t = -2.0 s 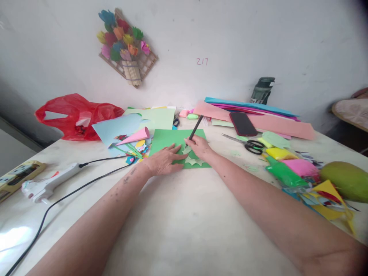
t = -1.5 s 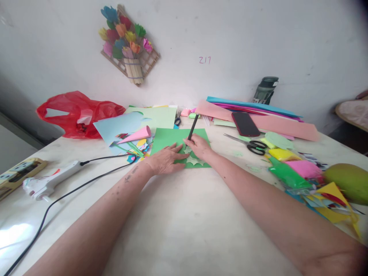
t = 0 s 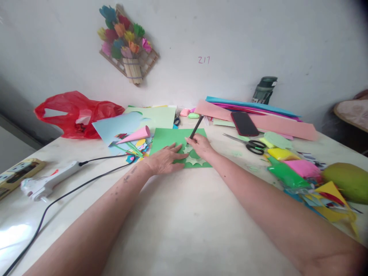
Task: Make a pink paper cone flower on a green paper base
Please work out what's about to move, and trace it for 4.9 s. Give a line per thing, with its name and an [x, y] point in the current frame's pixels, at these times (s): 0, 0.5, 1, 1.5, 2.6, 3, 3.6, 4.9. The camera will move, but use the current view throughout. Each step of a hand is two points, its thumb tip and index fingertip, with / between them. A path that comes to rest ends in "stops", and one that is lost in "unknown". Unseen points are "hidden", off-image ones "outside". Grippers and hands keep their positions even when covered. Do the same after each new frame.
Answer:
black pencil: [195, 129] [195, 129] [196, 128] [198, 127] [204, 128] [212, 123] [205, 128] [204, 130]
pale green spiky paper ring: [193, 157] [194, 157] [193, 157] [194, 157] [196, 155] [196, 154] [199, 156] [201, 156]
left hand: [184, 166]/[189, 156] [185, 166]/[189, 156] [185, 166]/[189, 156] [185, 165]/[190, 156] [185, 165]/[189, 156] [185, 165]/[192, 157] [196, 161]/[196, 150] [202, 170]/[200, 153]
right hand: [186, 138]/[188, 143] [186, 139]/[188, 144] [187, 138]/[188, 142] [188, 137]/[189, 141] [192, 136]/[193, 140] [197, 130]/[197, 134] [193, 135]/[193, 140] [191, 137]/[192, 140]

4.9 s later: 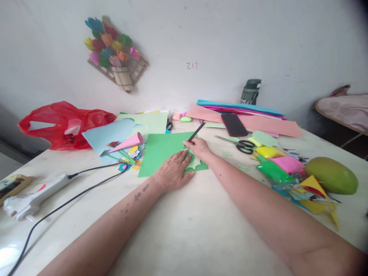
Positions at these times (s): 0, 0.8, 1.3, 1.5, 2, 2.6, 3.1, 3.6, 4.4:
black pencil: [195, 133] [195, 133] [195, 132] [196, 131] [198, 130] [214, 128] [218, 145] [223, 143] hidden
pale green spiky paper ring: [193, 160] [193, 161] [193, 160] [193, 160] [193, 160] [191, 158] [183, 139] [194, 146] [223, 129]
left hand: [195, 174]/[192, 157] [195, 173]/[192, 157] [195, 174]/[192, 157] [195, 174]/[192, 157] [195, 173]/[192, 157] [189, 167]/[190, 160] [175, 132]/[177, 140] [183, 139]/[189, 145] [186, 140]/[184, 153]
right hand: [184, 142]/[185, 144] [183, 142]/[185, 144] [185, 141]/[185, 144] [186, 141]/[186, 144] [187, 140]/[188, 143] [204, 128]/[202, 125] [207, 141]/[205, 134] [204, 143]/[206, 139] [232, 128]/[231, 125]

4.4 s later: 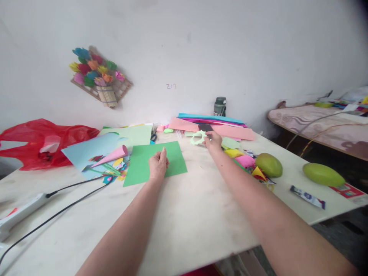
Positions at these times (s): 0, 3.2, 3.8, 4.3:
black-handled scissors: hidden [209, 144] [181, 154] [184, 156]
left hand: [167, 149]/[166, 161] [170, 153]/[170, 149] [156, 151]/[158, 152] [157, 154]/[158, 155]
right hand: [205, 137]/[205, 134] [208, 147]/[207, 144] [182, 164]/[183, 159] [183, 161]/[186, 162]

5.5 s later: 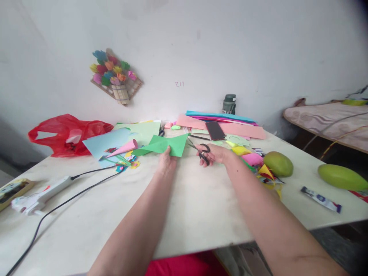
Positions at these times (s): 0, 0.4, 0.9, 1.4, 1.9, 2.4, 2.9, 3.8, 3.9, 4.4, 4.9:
black-handled scissors: [200, 150] [197, 152] [192, 150] [192, 149] [193, 149] [195, 149] [195, 148] [196, 150] [197, 150] [198, 151] [196, 153]
right hand: [195, 145]/[197, 155] [193, 145]/[195, 155] [190, 145]/[191, 155] [188, 146]/[190, 153] [190, 145]/[190, 153] [189, 147]/[193, 153] [193, 144]/[194, 152] [192, 149]/[194, 155] [193, 152]/[194, 155] [194, 153]/[198, 152] [194, 155]/[192, 151]

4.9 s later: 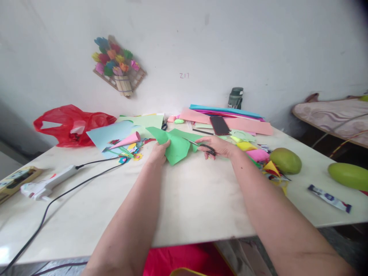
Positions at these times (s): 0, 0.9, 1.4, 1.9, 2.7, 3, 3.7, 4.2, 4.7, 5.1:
green paper sheet: [173, 143] [176, 143] [174, 141] [180, 137] [180, 139] [184, 140] [187, 139] [186, 138] [186, 144] [191, 145]
left hand: [171, 141]/[171, 139] [173, 142]/[173, 139] [172, 140]/[173, 139] [174, 142]/[176, 141] [169, 139]/[168, 139] [169, 139]/[170, 138] [170, 141]/[172, 139] [149, 131]/[166, 135] [170, 138]/[169, 136] [173, 140]/[172, 137]
right hand: [198, 148]/[195, 145] [197, 146]/[198, 150] [197, 146]/[195, 152] [196, 147]/[203, 153] [194, 147]/[197, 150] [195, 146]/[194, 151] [193, 147]/[194, 151] [192, 141]/[196, 146] [190, 145]/[194, 149] [194, 141]/[192, 147]

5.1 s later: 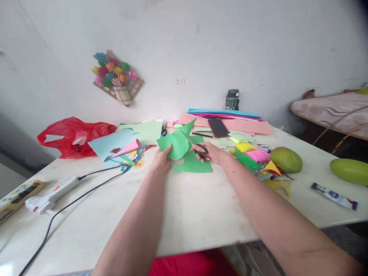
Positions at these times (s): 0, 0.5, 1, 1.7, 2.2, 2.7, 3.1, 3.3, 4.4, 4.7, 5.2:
green paper sheet: [189, 151] [189, 153] [190, 158] stops
left hand: [173, 145]/[172, 142] [170, 145]/[170, 143] [171, 145]/[170, 144] [171, 146]/[170, 143] [167, 145]/[165, 143] [172, 148]/[172, 144] [176, 153]/[177, 148] [175, 153]/[177, 148] [171, 151]/[173, 148] stops
right hand: [193, 145]/[192, 152] [191, 149]/[194, 152] [192, 149]/[191, 153] [192, 152]/[193, 154] [191, 151]/[194, 153] [194, 147]/[193, 153] [194, 149]/[195, 155] [195, 151]/[196, 156] [194, 154]/[195, 157] stops

